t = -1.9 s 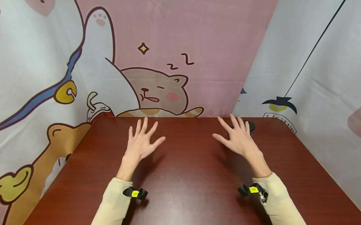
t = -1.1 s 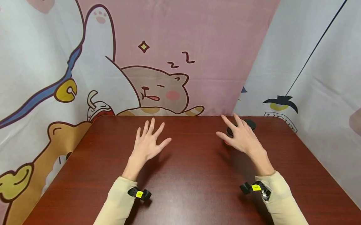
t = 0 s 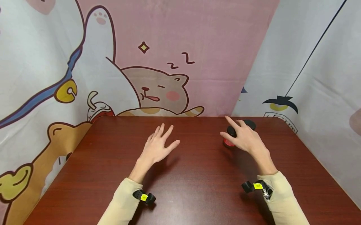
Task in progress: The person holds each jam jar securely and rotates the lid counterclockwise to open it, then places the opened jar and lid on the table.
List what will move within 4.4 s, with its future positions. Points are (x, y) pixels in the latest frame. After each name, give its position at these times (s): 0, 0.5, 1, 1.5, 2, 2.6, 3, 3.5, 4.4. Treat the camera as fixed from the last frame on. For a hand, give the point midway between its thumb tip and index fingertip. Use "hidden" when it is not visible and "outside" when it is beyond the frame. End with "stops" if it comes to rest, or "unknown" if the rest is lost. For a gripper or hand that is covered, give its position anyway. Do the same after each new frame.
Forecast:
glass jam jar with red label: (229, 141) (229, 141) (229, 141) (228, 140) (227, 141) (225, 144) (224, 145) stops
black jar lid with white underside: (232, 131) (232, 131) (232, 131) (232, 131) (230, 132) (228, 135) (226, 135) stops
right hand: (228, 124) (229, 124) (231, 126) (231, 129) (230, 134) (228, 137) (227, 137) (226, 140) (226, 141)

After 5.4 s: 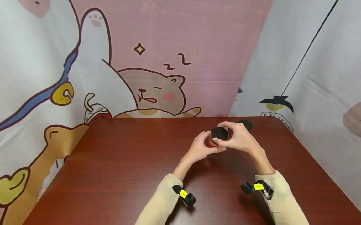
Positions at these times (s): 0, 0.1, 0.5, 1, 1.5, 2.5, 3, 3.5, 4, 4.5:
glass jam jar with red label: (215, 141) (215, 141) (212, 142) (207, 142) (202, 142) (184, 141) (181, 140) stops
black jar lid with white underside: (219, 133) (219, 132) (215, 134) (210, 133) (205, 133) (188, 132) stops
left hand: (225, 144) (225, 143) (222, 145) (216, 145) (212, 145) (194, 146) (192, 144) stops
right hand: (220, 136) (220, 136) (216, 138) (211, 137) (206, 137) (189, 137) (187, 136) (187, 132) stops

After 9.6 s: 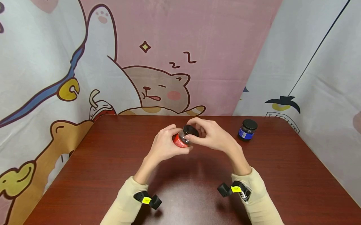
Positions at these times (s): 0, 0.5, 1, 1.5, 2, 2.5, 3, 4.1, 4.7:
glass jam jar with red label: (182, 139) (182, 140) (180, 138) (179, 135) (176, 132) (172, 129) (168, 127) (157, 123) (153, 124)
black jar lid with white underside: (191, 131) (191, 132) (191, 128) (192, 124) (190, 124) (187, 123) (183, 120) (178, 118) (175, 122)
left hand: (193, 143) (193, 144) (192, 144) (189, 141) (185, 138) (182, 135) (176, 131) (166, 128) (162, 127)
right hand: (191, 133) (192, 135) (193, 130) (193, 125) (193, 125) (191, 124) (186, 122) (180, 121) (178, 123)

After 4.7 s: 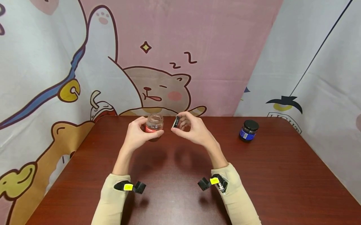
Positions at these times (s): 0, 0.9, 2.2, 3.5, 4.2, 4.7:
glass jam jar with red label: (154, 125) (151, 127) (148, 132) (145, 137) stops
black jar lid with white underside: (176, 122) (170, 130) (166, 139) (163, 145) (161, 147) (160, 147)
left hand: (162, 128) (159, 131) (155, 135) (152, 139) (150, 140) (149, 141)
right hand: (178, 124) (174, 131) (169, 141) (166, 148) stops

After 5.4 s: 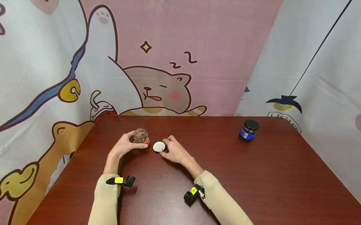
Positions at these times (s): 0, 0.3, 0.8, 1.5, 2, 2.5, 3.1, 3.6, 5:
left hand: (148, 140) (148, 138) (147, 133) (145, 127) (146, 125) (148, 123) (154, 122) (162, 124) (180, 130)
right hand: (165, 147) (166, 147) (167, 142) (171, 136) (176, 132) (182, 130) (191, 128) (201, 123) (229, 118)

